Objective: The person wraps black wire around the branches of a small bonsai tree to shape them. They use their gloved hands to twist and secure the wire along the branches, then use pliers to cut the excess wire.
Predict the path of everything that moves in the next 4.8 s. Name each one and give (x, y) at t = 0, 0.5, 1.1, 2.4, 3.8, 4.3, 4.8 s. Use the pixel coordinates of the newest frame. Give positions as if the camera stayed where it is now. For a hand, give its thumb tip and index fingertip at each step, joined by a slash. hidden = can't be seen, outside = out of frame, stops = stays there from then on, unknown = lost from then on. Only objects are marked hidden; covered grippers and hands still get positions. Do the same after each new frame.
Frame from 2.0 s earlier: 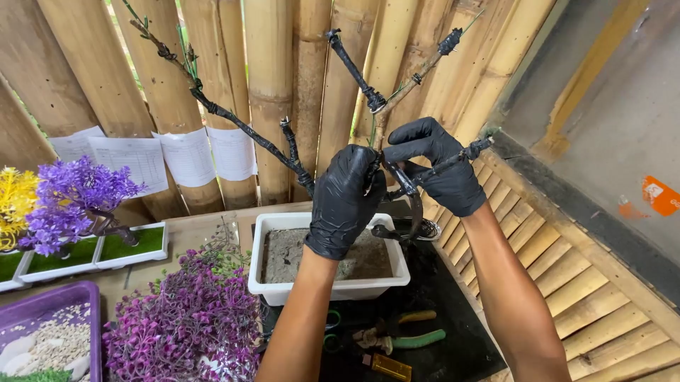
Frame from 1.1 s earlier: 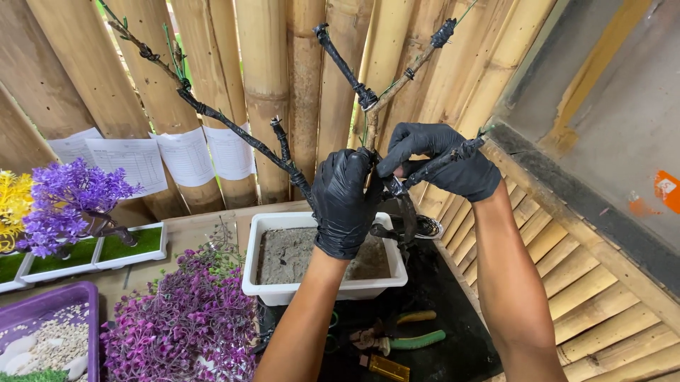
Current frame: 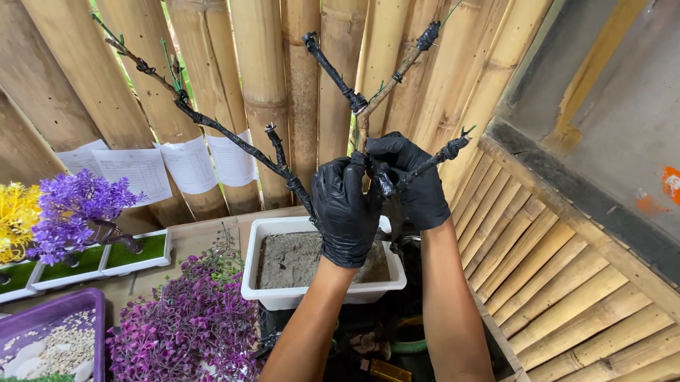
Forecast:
black plastic wrapping strip: (385, 185) (377, 205) (376, 206) (359, 218) (346, 198) (335, 188) (342, 158)
left hand: (374, 172)/(362, 158) (365, 174)/(365, 164) (356, 185)/(368, 155) (355, 160)/(364, 155) (340, 146)/(338, 141) (337, 135)/(339, 138) (366, 144)/(352, 139)
right hand: (370, 155)/(369, 143) (369, 165)/(372, 150) (368, 165)/(372, 144) (362, 157)/(373, 144) (342, 153)/(360, 167) (334, 156)/(356, 157) (341, 159)/(340, 149)

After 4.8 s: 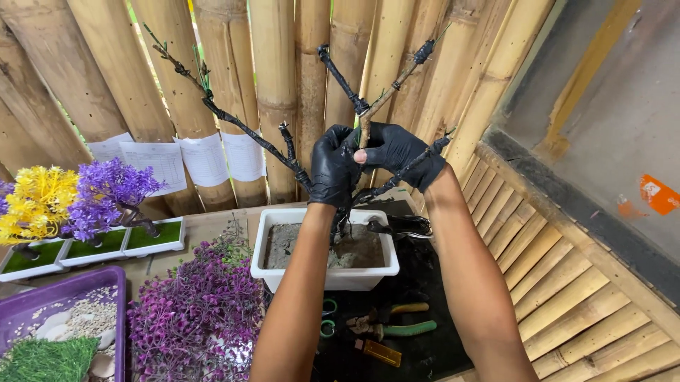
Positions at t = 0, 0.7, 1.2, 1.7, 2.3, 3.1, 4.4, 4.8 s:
black plastic wrapping strip: (348, 154) (355, 167) (348, 145) (384, 147) (395, 149) (375, 150) (329, 146) (332, 142)
left hand: (370, 143)/(358, 138) (344, 130)/(355, 136) (287, 128)/(294, 119) (371, 154)/(373, 131) (391, 146)/(378, 142) (364, 139)/(364, 138) (310, 150)/(306, 149) (316, 147)/(318, 140)
right hand: (348, 154)/(347, 146) (353, 153)/(349, 147) (379, 148)/(383, 148) (410, 127)/(395, 132) (400, 157)/(401, 146) (429, 133)/(420, 130) (391, 164)/(380, 176) (375, 157)/(366, 163)

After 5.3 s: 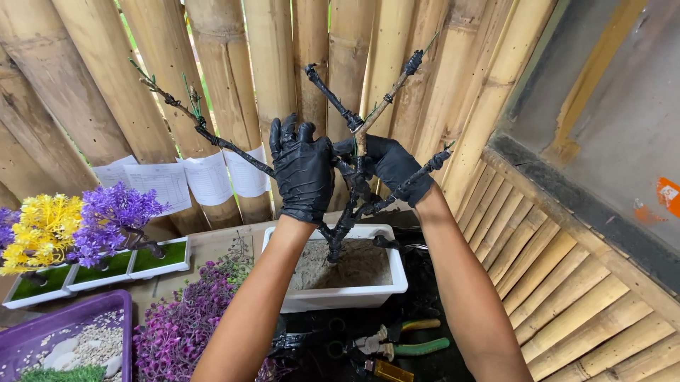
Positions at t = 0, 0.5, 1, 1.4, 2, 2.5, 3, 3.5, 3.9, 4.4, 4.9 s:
black plastic wrapping strip: (344, 169) (350, 174) (353, 174) (354, 174) (346, 165) (380, 158) (395, 163) (402, 164) (408, 177) (420, 188) (390, 155)
left hand: (327, 144)/(319, 135) (335, 143)/(328, 142) (334, 136)/(330, 140) (337, 144)/(334, 143) (318, 189)/(334, 147) (368, 181)/(370, 150) (366, 177)/(358, 139) (370, 182)/(360, 147) (383, 164)/(372, 158) (383, 166)/(373, 163) (356, 147)/(355, 148)
right hand: (344, 153)/(335, 147) (351, 163)/(337, 150) (348, 157)/(336, 147) (369, 139)/(355, 130) (365, 156)/(368, 148) (389, 155)/(387, 156) (398, 153)/(390, 146) (393, 148)/(392, 152) (397, 145)/(386, 150) (390, 143)/(389, 154) (413, 110)/(401, 117)

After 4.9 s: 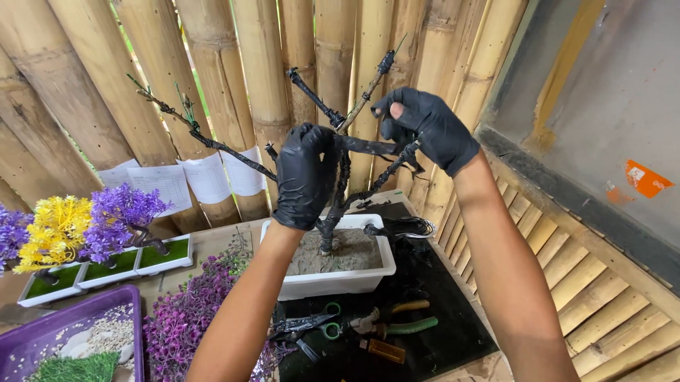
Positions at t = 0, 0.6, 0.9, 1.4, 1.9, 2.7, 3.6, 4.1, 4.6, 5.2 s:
black plastic wrapping strip: (367, 146) (323, 146) (326, 147) (326, 159) (319, 148) (323, 160) (315, 147) (368, 150) (368, 149) (372, 140)
left hand: (336, 141)/(335, 141) (302, 134)/(302, 135) (304, 142)/(303, 142) (306, 152)/(305, 150) (304, 150)/(306, 145) (303, 141)/(292, 137) (291, 147)/(275, 123) (362, 164)/(355, 140) (354, 159)/(349, 135) (354, 157)/(347, 134)
right hand: (384, 105)/(374, 112) (346, 148)/(341, 143) (338, 155)/(336, 151) (338, 153)/(332, 145) (330, 148)/(321, 135) (327, 147)/(320, 134) (339, 146)/(337, 142) (373, 147)/(373, 141) (378, 144)/(378, 144) (375, 135)/(375, 135)

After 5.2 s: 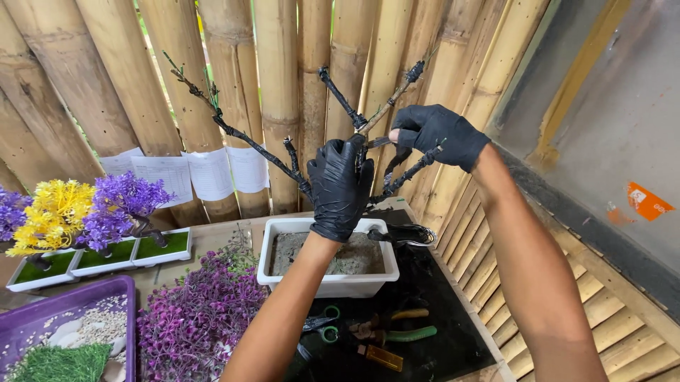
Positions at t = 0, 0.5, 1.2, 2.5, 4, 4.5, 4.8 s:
black plastic wrapping strip: (387, 144) (405, 161) (372, 157) (316, 144) (378, 149) (372, 144) (391, 160)
left hand: (368, 160)/(364, 136) (377, 146)/(375, 144) (348, 139)/(343, 146) (306, 134)/(298, 133) (377, 158)/(369, 144) (380, 141)/(366, 138) (373, 141)/(363, 137)
right hand: (390, 140)/(390, 139) (387, 143)/(389, 151) (398, 121)/(394, 135) (324, 141)/(319, 136) (387, 137)/(386, 144) (368, 130)/(371, 146) (366, 129)/(373, 146)

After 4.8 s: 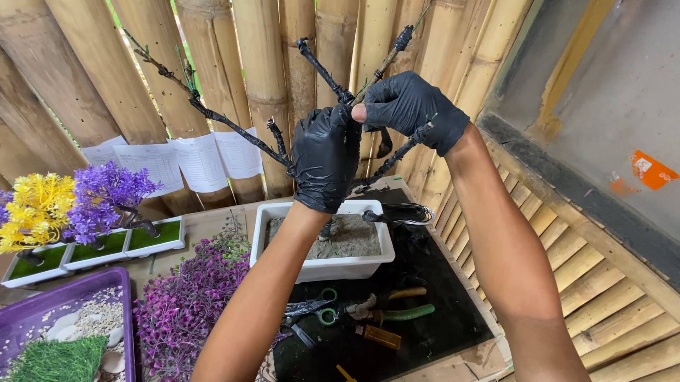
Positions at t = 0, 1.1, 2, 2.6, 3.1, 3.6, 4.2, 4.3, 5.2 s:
black plastic wrapping strip: (380, 138) (322, 129) (341, 112) (366, 111) (370, 117) (372, 108) (369, 107) (366, 112) (356, 125)
left hand: (361, 118)/(350, 115) (324, 99)/(327, 97) (351, 101)/(351, 103) (350, 123)/(340, 116) (361, 127)/(354, 120) (360, 122)/(361, 118) (358, 120)/(358, 115) stops
right hand: (352, 106)/(361, 124) (341, 117)/(339, 111) (352, 106)/(349, 118) (370, 109)/(381, 120) (376, 106)/(387, 117) (383, 95)/(393, 98) (380, 102)/(393, 102) (374, 109)/(382, 108) (357, 124)/(358, 115)

